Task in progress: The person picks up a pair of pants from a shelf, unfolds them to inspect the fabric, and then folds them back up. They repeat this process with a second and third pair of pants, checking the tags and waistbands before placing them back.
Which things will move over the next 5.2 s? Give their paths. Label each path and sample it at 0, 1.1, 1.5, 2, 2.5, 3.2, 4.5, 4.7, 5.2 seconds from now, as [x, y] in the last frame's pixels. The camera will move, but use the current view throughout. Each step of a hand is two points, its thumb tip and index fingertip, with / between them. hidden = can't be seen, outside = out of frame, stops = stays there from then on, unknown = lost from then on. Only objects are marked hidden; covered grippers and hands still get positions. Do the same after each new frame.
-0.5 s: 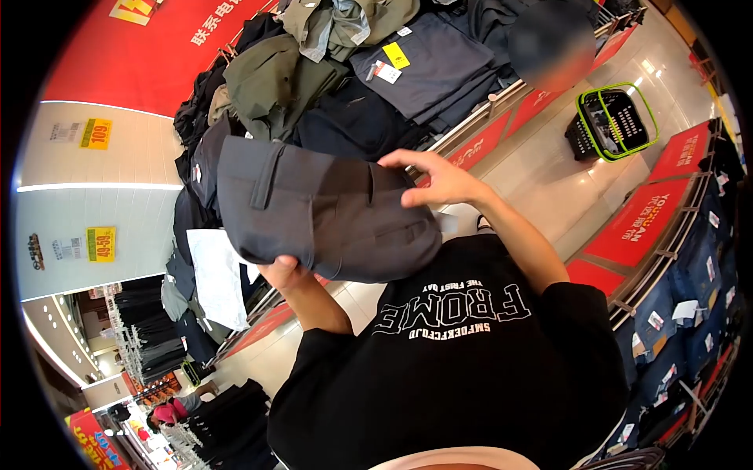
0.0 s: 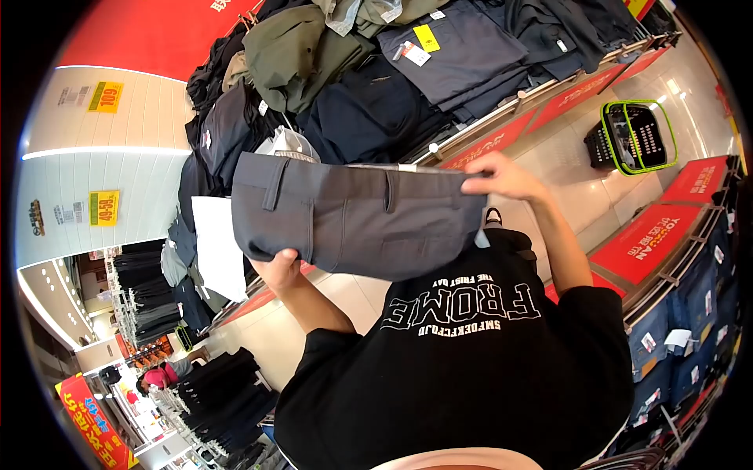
dark gray pants with tags: [359, 217] [538, 218] [525, 295] [517, 279] [478, 258] [515, 253] [549, 172] [495, 158] [479, 162]
left hand: [286, 253]/[250, 208] [395, 232]/[406, 217] [420, 367]/[429, 375] [428, 351]/[444, 347] [464, 330]/[485, 317] [432, 316]/[443, 309] [428, 167]/[428, 173] [377, 113]/[388, 119] [406, 133]/[402, 114]
right hand: [467, 188]/[480, 189] [672, 374]/[683, 316] [672, 373]/[701, 364] [674, 379]/[686, 308] [545, 264]/[552, 230] [662, 273]/[672, 250] [669, 155]/[676, 145] [649, 136]/[647, 122] [621, 115]/[615, 107]

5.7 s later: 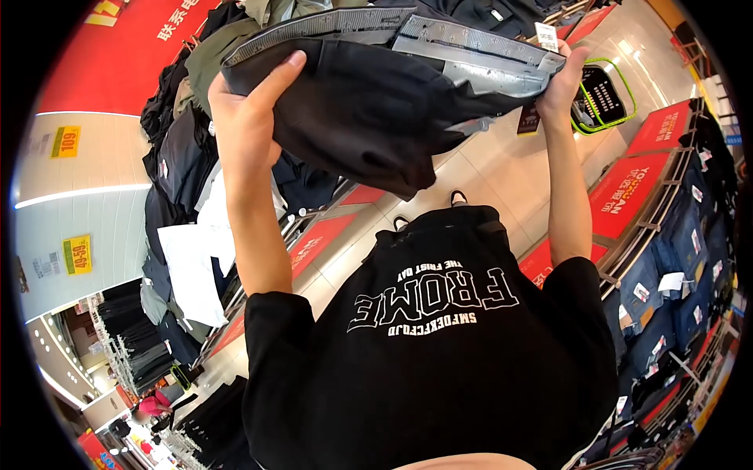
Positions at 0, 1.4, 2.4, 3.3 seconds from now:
dark gray pants with tags: [382, 100] [436, 70] [358, 79] [385, 46]
left hand: [301, 58]/[291, 48] outside [166, 155]/[171, 154] [249, 165]/[253, 170]
right hand: [587, 49]/[540, 42] outside [559, 38]/[537, 31] outside

